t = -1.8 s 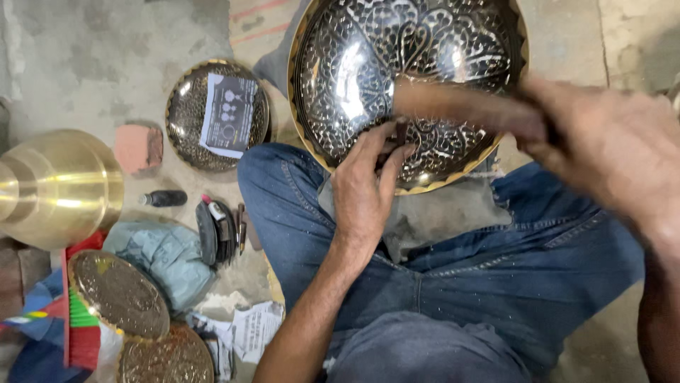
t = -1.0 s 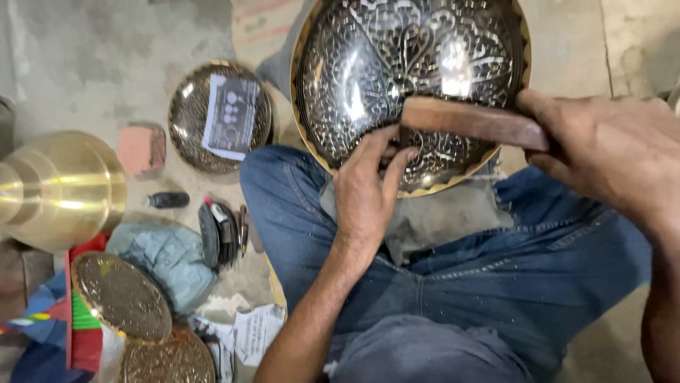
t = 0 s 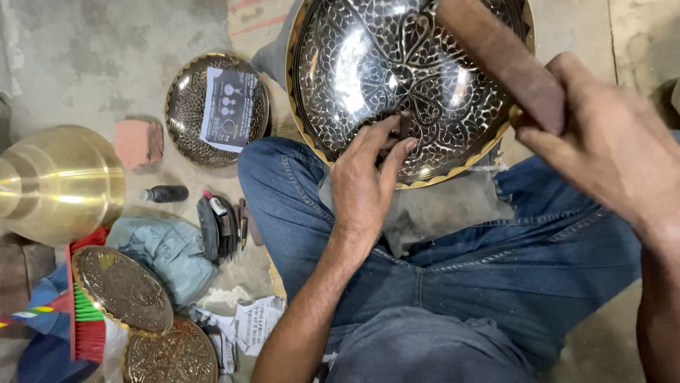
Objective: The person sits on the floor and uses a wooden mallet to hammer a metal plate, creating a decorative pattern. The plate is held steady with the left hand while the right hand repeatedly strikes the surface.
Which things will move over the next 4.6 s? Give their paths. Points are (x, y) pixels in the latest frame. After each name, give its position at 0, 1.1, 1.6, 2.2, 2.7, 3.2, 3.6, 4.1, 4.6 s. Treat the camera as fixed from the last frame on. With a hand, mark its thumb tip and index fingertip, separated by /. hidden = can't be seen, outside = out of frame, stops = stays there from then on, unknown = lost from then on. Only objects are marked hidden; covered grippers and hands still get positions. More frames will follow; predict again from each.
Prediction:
wooden mallet stick: (505, 62) (513, 67) (502, 77) (489, 113) (484, 132) (472, 133) (508, 68) (483, 109) (478, 132)
right hand: (534, 129)/(552, 105) (520, 127)/(540, 95) (522, 149)/(529, 115) (532, 170)/(545, 152) (521, 179)/(533, 144) (510, 171)/(522, 134) (515, 135)/(534, 111) (529, 159)/(545, 134) (523, 176)/(530, 143)

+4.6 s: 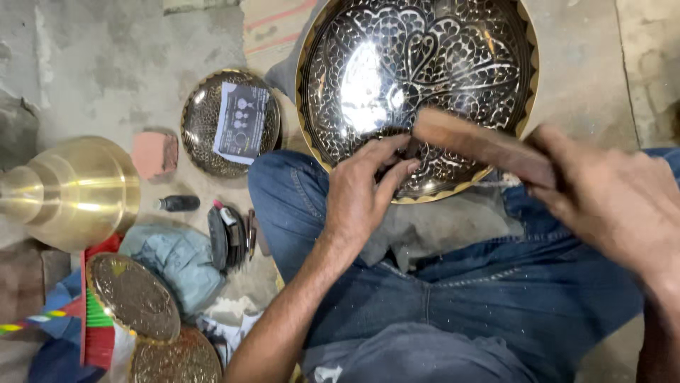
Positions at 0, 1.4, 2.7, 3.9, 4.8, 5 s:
wooden mallet stick: (487, 147) (496, 142) (586, 71) (517, 124) (517, 123) (513, 130)
right hand: (534, 191)/(541, 158) (538, 177)/(540, 150) (544, 126)/(581, 86) (522, 178)/(533, 139) (531, 190)/(545, 173) (532, 195)/(557, 168)

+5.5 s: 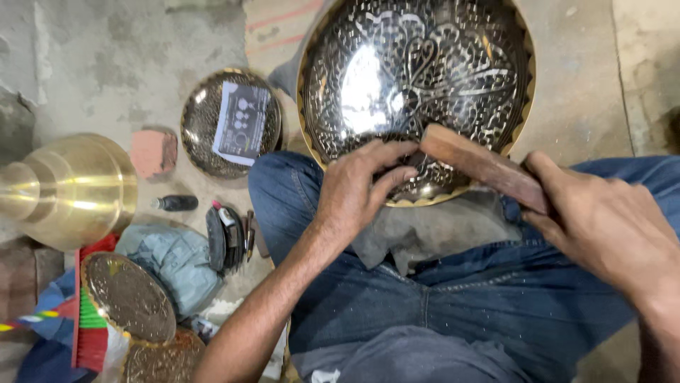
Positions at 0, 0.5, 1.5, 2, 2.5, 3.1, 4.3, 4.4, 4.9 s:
wooden mallet stick: (487, 168) (522, 129) (507, 129) (514, 122) (516, 133) (532, 148) (555, 120) (540, 131) (515, 137)
small metal chisel: (414, 157) (405, 140) (448, 143) (459, 142) (457, 143) stops
left hand: (413, 172)/(412, 144) (414, 155)/(405, 131) (455, 159)/(454, 127) (466, 162)/(465, 128) (468, 162)/(466, 135) (470, 162)/(464, 125) (455, 155)/(451, 129) (459, 164)/(458, 132) (456, 162)/(452, 134)
right hand: (532, 214)/(547, 182) (537, 191)/(555, 160) (526, 180)/(537, 137) (522, 173)/(540, 137) (548, 183)/(558, 142) (577, 195)/(590, 162) (559, 178)/(582, 149) (546, 183)/(565, 153) (538, 179)/(555, 152)

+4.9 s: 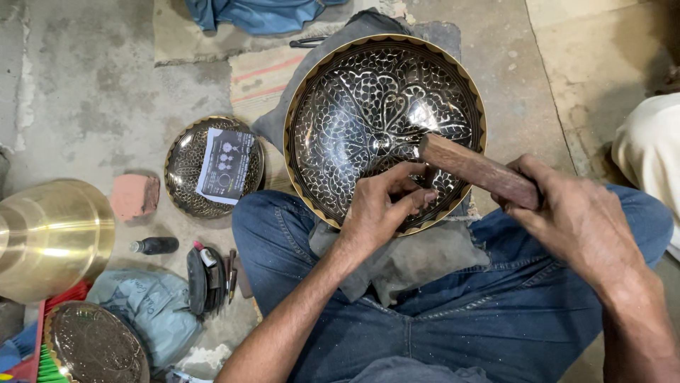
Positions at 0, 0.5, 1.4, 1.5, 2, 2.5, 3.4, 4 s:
wooden mallet stick: (480, 171) (512, 143) (499, 157) (483, 177) (485, 183) (499, 165) (608, 113) (487, 196)
right hand: (505, 209)/(516, 183) (522, 190)/(537, 162) (514, 202)/(523, 186) (528, 218)/(534, 201) (522, 230)/(526, 196) (516, 212)/(526, 190) (541, 193)/(565, 188) (523, 238)/(530, 205)

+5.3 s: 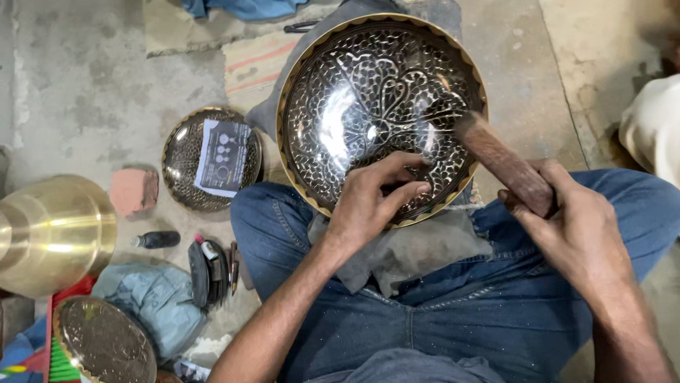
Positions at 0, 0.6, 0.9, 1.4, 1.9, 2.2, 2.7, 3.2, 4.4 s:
wooden mallet stick: (507, 165) (540, 118) (492, 168) (497, 158) (505, 150) (488, 171) (476, 177) (499, 159) (490, 141)
right hand: (515, 209)/(524, 173) (516, 173)/(544, 147) (517, 203)/(525, 178) (525, 195)/(541, 159) (515, 198)/(539, 172) (516, 215)/(528, 185) (511, 214)/(523, 191) (512, 205)/(536, 181) (501, 191)/(511, 140)

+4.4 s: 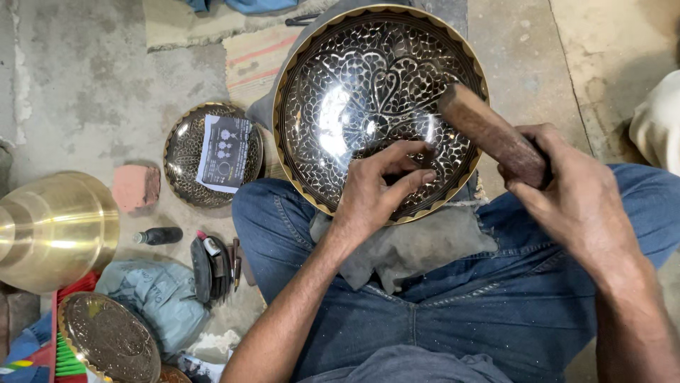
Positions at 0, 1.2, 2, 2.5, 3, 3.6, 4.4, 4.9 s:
wooden mallet stick: (495, 135) (523, 106) (489, 153) (493, 154) (510, 130) (513, 132) (489, 157) (502, 152)
right hand: (506, 187)/(517, 134) (526, 163)/(548, 130) (536, 184)/(540, 150) (545, 188)/(543, 161) (535, 178)/(541, 150) (538, 158)/(544, 137) (540, 191)/(541, 158) (531, 186)/(532, 143)

